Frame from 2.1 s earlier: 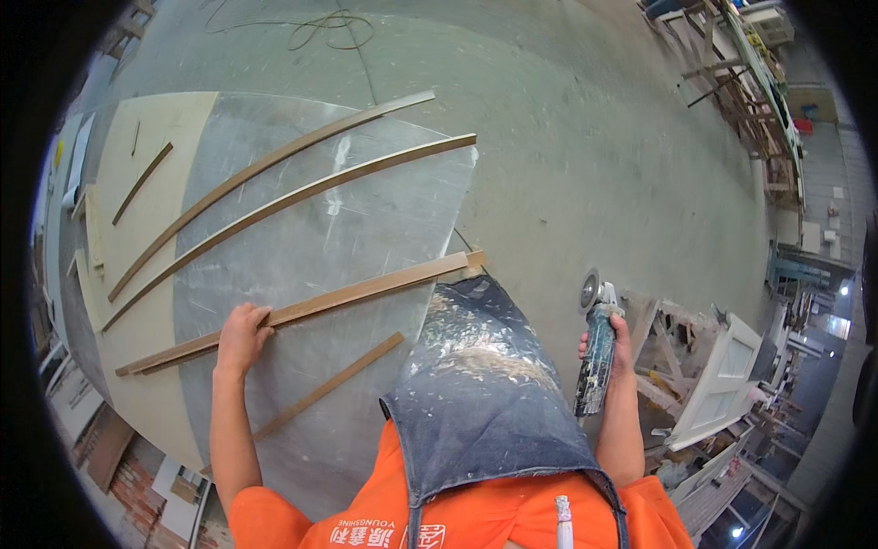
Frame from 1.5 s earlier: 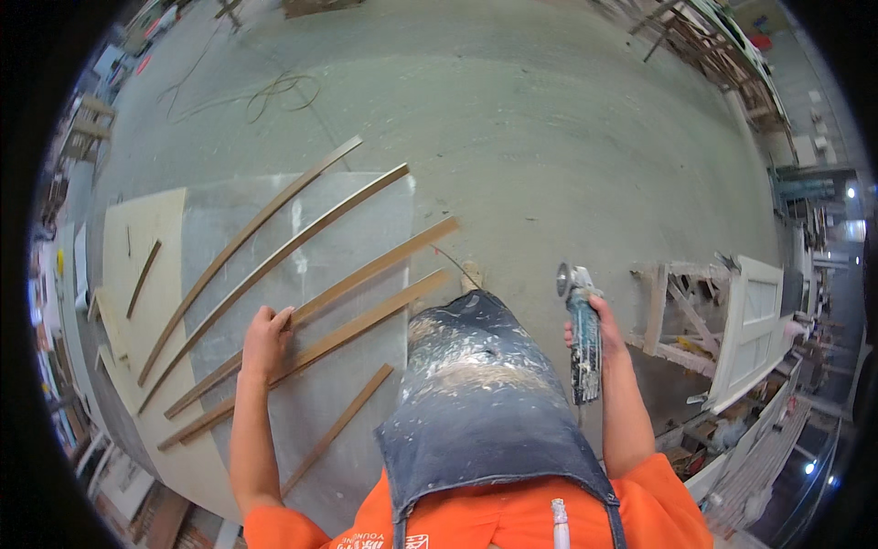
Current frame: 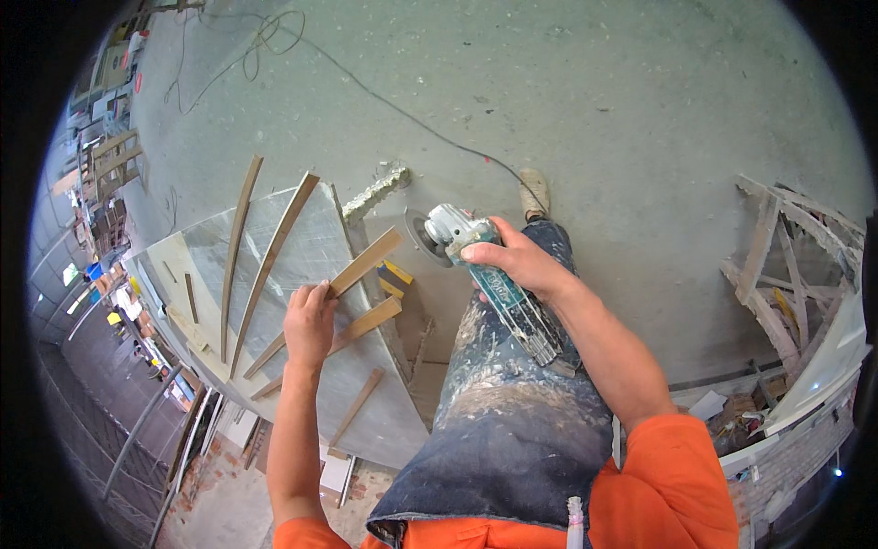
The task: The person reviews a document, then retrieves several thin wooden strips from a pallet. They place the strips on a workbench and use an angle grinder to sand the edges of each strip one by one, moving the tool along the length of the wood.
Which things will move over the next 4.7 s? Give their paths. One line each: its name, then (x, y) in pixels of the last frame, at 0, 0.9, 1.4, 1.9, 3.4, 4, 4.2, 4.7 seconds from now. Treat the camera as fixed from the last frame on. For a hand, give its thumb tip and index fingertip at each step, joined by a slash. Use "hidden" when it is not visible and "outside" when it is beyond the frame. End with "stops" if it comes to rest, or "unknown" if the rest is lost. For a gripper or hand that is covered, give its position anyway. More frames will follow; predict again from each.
teal angle grinder: (491, 279) (502, 294) (492, 330) (484, 339) (486, 330) (624, 318) (626, 310) (612, 300)
long thin wooden strip: (321, 298) (319, 297) (318, 298) (318, 298) (318, 298) (306, 306) (301, 308) (151, 445)
long thin wooden strip: (340, 339) (340, 339) (325, 348) (309, 354) (310, 347) stops
left hand: (332, 303)/(327, 282) (333, 302)/(327, 277) (378, 321)/(369, 297) (351, 330)/(340, 311) (380, 320)/(372, 307) (301, 315)/(297, 311) (299, 316)/(292, 311) (110, 477)/(113, 478)
right hand: (465, 251)/(467, 233) (475, 270)/(478, 251) (471, 307)/(473, 288) (458, 320)/(465, 295) (459, 309)/(471, 287) (636, 271)/(608, 293) (650, 273)/(617, 298) (630, 254)/(599, 279)

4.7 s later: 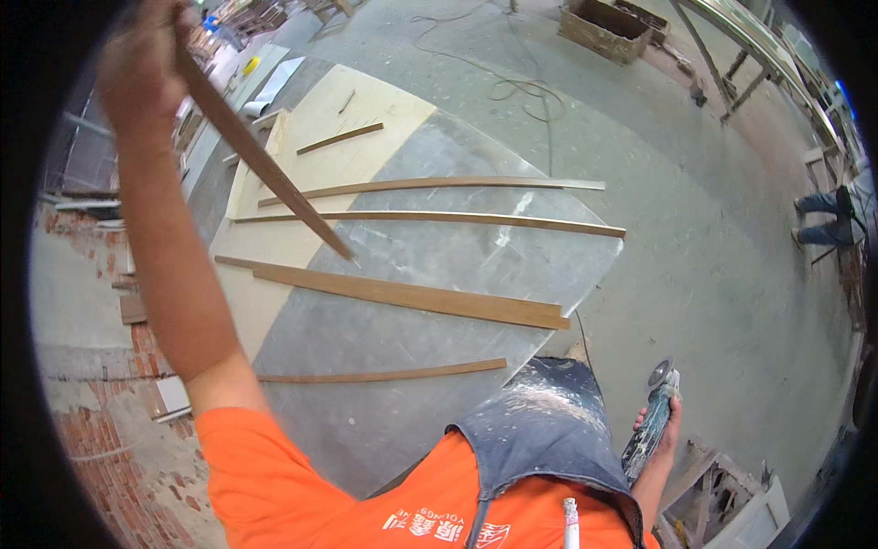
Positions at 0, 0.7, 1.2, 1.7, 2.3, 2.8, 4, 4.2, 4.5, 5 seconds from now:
teal angle grinder: (652, 420) (638, 413) (641, 404) (635, 386) (634, 365) (636, 367) (639, 437) (650, 440) (660, 436) (651, 453)
long thin wooden strip: (226, 121) (419, 267) (417, 281) (500, 289) (505, 295) (500, 297) (429, 286) (423, 276) (444, 239) (444, 239)
long thin wooden strip: (383, 288) (383, 288) (383, 288) (383, 288) (383, 288) (383, 288) (383, 288) (383, 288) (383, 288) (404, 304)
left hand: (164, 16)/(164, 25) (321, 234)/(325, 242) (334, 248)/(333, 258) (586, 317)/(602, 292) (595, 319)/(612, 301) (595, 323)/(612, 303) (455, 297)/(431, 265) (440, 282)/(400, 257) (429, 257)/(396, 232) (413, 315)/(414, 296)
right hand: (679, 396)/(652, 405) (662, 385)/(637, 388) (658, 374)/(640, 376) (649, 356)/(630, 355) (645, 337)/(633, 335) (645, 341)/(634, 335) (656, 408)/(640, 417) (671, 412)/(650, 426) (676, 416)/(655, 427) (669, 430)/(647, 442)

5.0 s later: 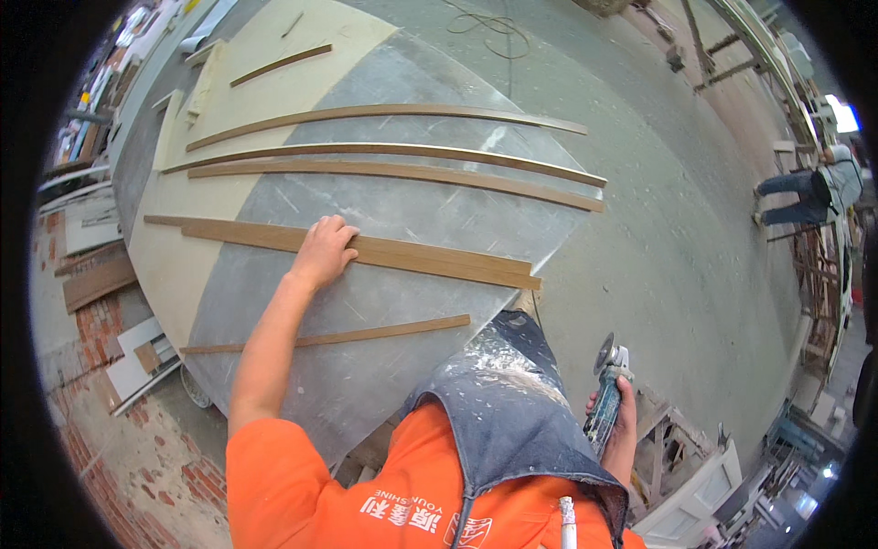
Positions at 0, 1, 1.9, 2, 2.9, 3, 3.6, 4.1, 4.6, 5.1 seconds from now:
teal angle grinder: (606, 398) (591, 399) (594, 386) (597, 390) (613, 435) (614, 435) (613, 397) (605, 383) (602, 370) (600, 375)
long thin wooden strip: (343, 243) (547, 205) (293, 219) (285, 220) (385, 247) (383, 248) (472, 280) (507, 294) (501, 294) (485, 291)
left hand: (353, 254)/(354, 233) (442, 192)/(456, 172) unknown
right hand: (624, 375)/(602, 387) (614, 378)/(597, 378) (619, 364)/(596, 367) (622, 367)/(601, 369) (646, 419)/(620, 415) (647, 417)/(620, 415) (637, 374)/(616, 372) (619, 360)/(601, 349) (612, 350)/(600, 337) (609, 358)/(598, 342)

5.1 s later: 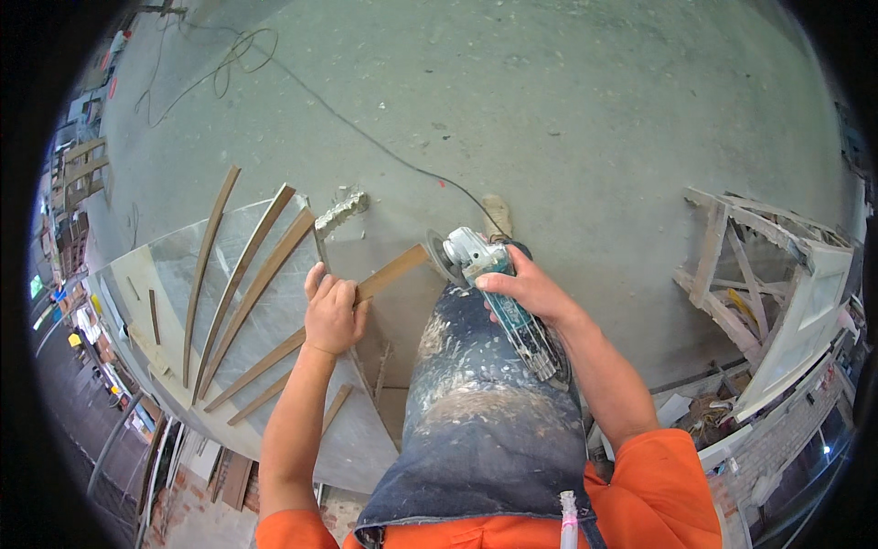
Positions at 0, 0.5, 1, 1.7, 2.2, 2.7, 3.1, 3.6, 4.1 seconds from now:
teal angle grinder: (498, 298) (537, 299) (591, 255) (605, 267) (619, 285) (591, 272) (525, 292) (475, 306) (471, 313)
long thin wooden strip: (309, 331) (293, 323) (273, 326) (237, 229) stops
long thin wooden strip: (276, 388) (276, 388) (276, 388) (276, 388) (214, 259) (186, 432) (312, 375) (328, 376) (331, 378)
left hand: (365, 298)/(356, 289) (352, 287)/(342, 268) (340, 316)/(308, 299) (271, 347)/(253, 332) (229, 275)/(222, 272) (106, 457)/(113, 461) (273, 411)/(273, 409) (285, 404)/(285, 404) (285, 408)/(285, 409)
right hand: (480, 282)/(482, 254) (514, 269)/(518, 256) (589, 211)/(576, 241) (628, 218)/(592, 242) (650, 246)/(611, 269) (610, 225)/(576, 245) (509, 260)/(502, 267) (446, 286)/(451, 281) (443, 295)/(449, 286)

